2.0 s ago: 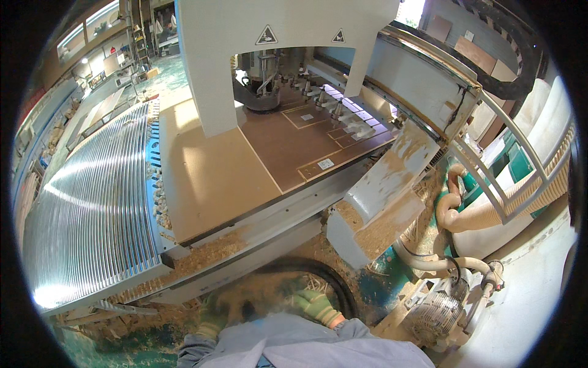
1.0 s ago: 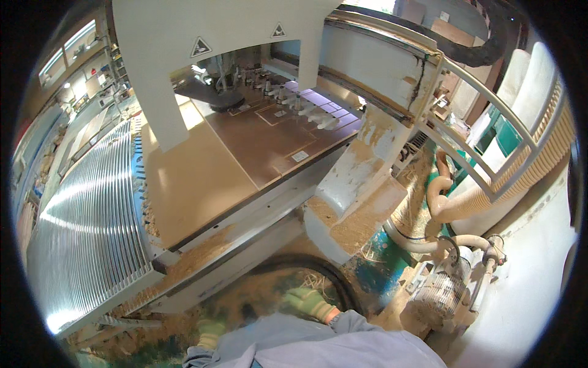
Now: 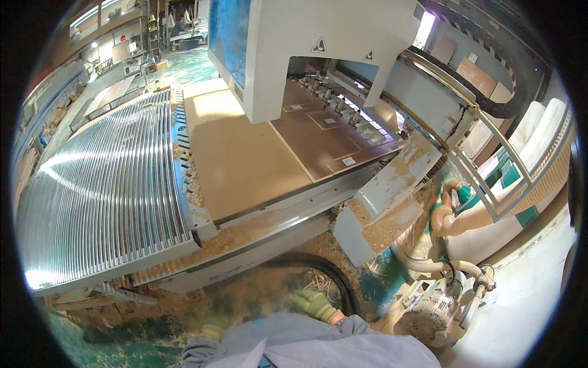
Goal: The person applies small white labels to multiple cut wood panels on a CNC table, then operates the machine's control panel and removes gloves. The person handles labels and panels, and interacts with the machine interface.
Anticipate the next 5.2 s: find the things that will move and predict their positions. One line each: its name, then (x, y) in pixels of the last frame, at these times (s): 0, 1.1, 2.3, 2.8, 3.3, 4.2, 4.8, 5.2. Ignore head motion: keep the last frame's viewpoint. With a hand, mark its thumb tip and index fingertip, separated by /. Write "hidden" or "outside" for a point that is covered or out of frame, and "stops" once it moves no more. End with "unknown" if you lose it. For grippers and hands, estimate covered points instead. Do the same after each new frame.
left hand: (229, 306)/(223, 293) (225, 306)/(215, 292) (229, 295)/(220, 281) (230, 296)/(221, 282) (237, 302)/(226, 288) (242, 306)/(231, 292) (237, 301)/(226, 288) (238, 300)/(227, 286)
right hand: (294, 300)/(294, 294) (291, 300)/(290, 293) (307, 275)/(307, 271) (311, 270)/(314, 265) (324, 268)/(324, 264) (335, 265)/(337, 255) (344, 248)/(343, 243) (351, 238)/(347, 233)

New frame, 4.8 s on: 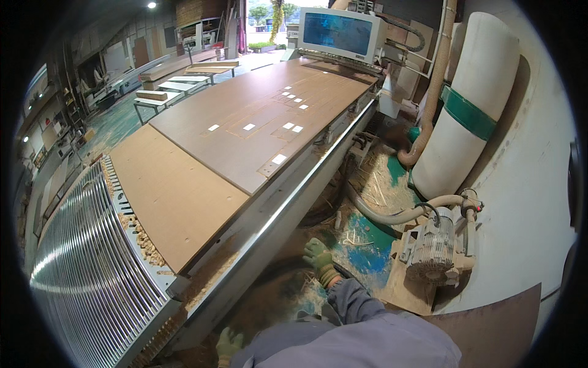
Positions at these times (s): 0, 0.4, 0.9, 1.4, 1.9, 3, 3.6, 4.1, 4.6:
large brown cut wood panel: (268, 109) (268, 109) (268, 109) (268, 109) (268, 109) (239, 132) (222, 140) (201, 158) (188, 170)
left hand: (241, 336)/(226, 328) (241, 335)/(225, 326) (241, 337)/(227, 329) (247, 342)/(231, 334) (248, 348)/(233, 342) (238, 331)/(226, 325) (204, 284)/(211, 285) (194, 270)/(204, 272) (205, 261)/(217, 262)
right hand: (313, 248)/(309, 243) (317, 234)/(311, 231) (311, 213)/(309, 211) (293, 194)/(291, 196) (267, 204)/(266, 199) (223, 234)/(226, 227) (267, 263)/(261, 255) (321, 281)/(318, 276) (324, 266)/(326, 272)

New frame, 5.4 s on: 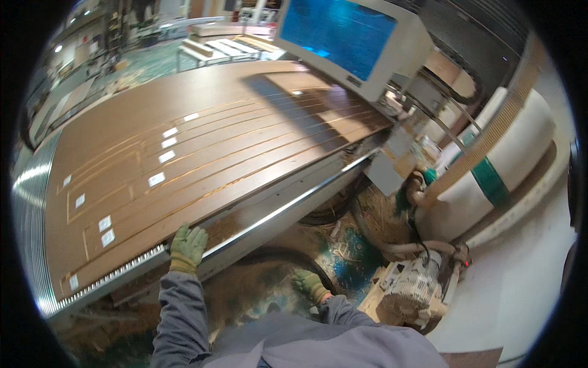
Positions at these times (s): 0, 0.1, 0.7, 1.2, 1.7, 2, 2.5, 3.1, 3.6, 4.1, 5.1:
large brown cut wood panel: (202, 129) (216, 122) (270, 105) (233, 114) (233, 114) (233, 114) (193, 133) (117, 178) (86, 177) (72, 145) hidden
left hand: (182, 225)/(189, 227) (201, 215)/(205, 221) (310, 176)/(307, 183) (340, 200)/(331, 199) (312, 326)/(295, 317) (313, 337)/(301, 329) (338, 351)/(331, 343) outside outside unknown
right hand: (294, 278)/(290, 273) (309, 271)/(303, 267) (381, 227)/(375, 221) (383, 165)/(377, 163) (371, 158)/(360, 158) (344, 180)/(340, 168) (353, 171)/(344, 178) (279, 225)/(279, 224) (233, 239)/(232, 228) (170, 180)/(177, 173) unknown

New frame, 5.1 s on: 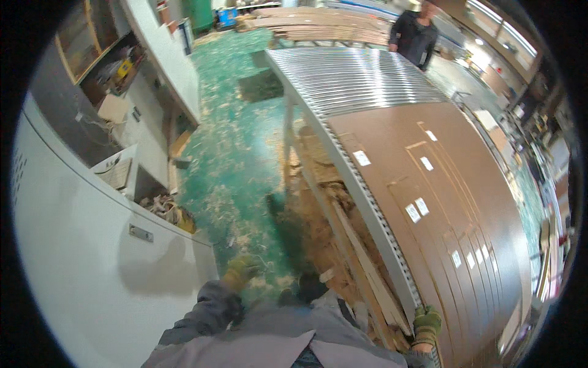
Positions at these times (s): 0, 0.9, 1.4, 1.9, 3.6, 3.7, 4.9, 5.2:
large brown cut wood panel: (473, 248) (73, 42) stops
left hand: (252, 256)/(258, 255) (183, 143)/(185, 143) (153, 104)/(153, 110) (140, 89)/(138, 97) (78, 120)/(71, 123) (78, 120)/(71, 123) (78, 127)/(71, 129) (77, 121)/(70, 124)
right hand: (418, 305)/(428, 305) (213, 90)/(214, 87) (153, 88)/(151, 88) (134, 83)/(131, 84) (65, 141)/(58, 147) (65, 141)/(59, 147) (63, 145)/(60, 151) (62, 140)/(58, 145)

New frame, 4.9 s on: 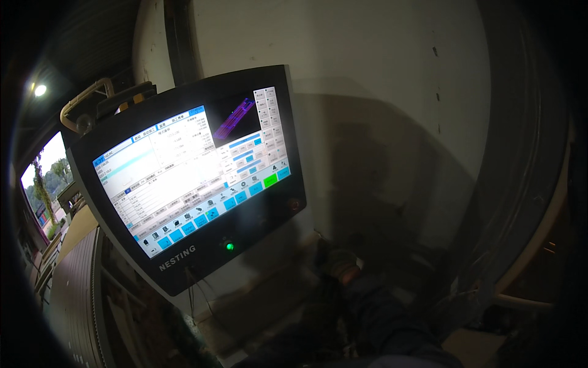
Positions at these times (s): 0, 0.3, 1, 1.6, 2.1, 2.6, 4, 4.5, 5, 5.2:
right hand: (319, 257)/(322, 246) (325, 255)/(323, 243) (322, 254)/(320, 235) (319, 258)/(318, 239) (316, 257)/(317, 243) (323, 254)/(334, 253) (318, 265)/(326, 261) (320, 258)/(320, 247) stops

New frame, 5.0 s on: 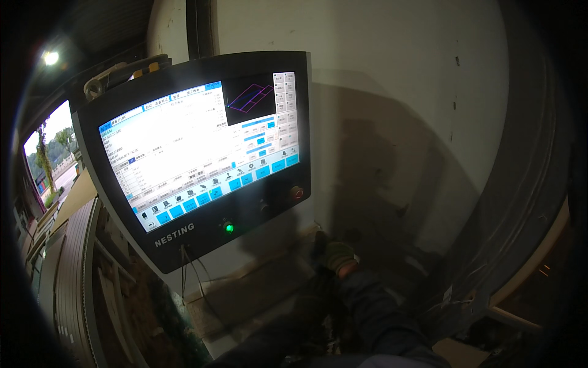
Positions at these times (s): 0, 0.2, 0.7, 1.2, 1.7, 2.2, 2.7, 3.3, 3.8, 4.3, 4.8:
black selector knob: (265, 207) (265, 207) (265, 207) (265, 207) (253, 212) (248, 219) (256, 211) (256, 209) (240, 218) (223, 251) (195, 343)
left hand: (331, 299)/(333, 275) (330, 301)/(331, 276) (328, 303)/(330, 279) (328, 301)/(323, 278) (320, 311)/(314, 293) (312, 323)/(308, 306) (326, 305)/(319, 279) (323, 303)/(317, 280) (312, 318)/(311, 298) (314, 324)/(316, 313) outside
right hand: (318, 248)/(320, 237) (316, 250)/(318, 240) (313, 251)/(318, 243) (289, 235)/(295, 222) (251, 219)/(263, 214) (248, 225)/(260, 219) (255, 214)/(263, 208) (256, 212)/(266, 213) (247, 220)/(252, 217) (236, 250)/(242, 239) outside

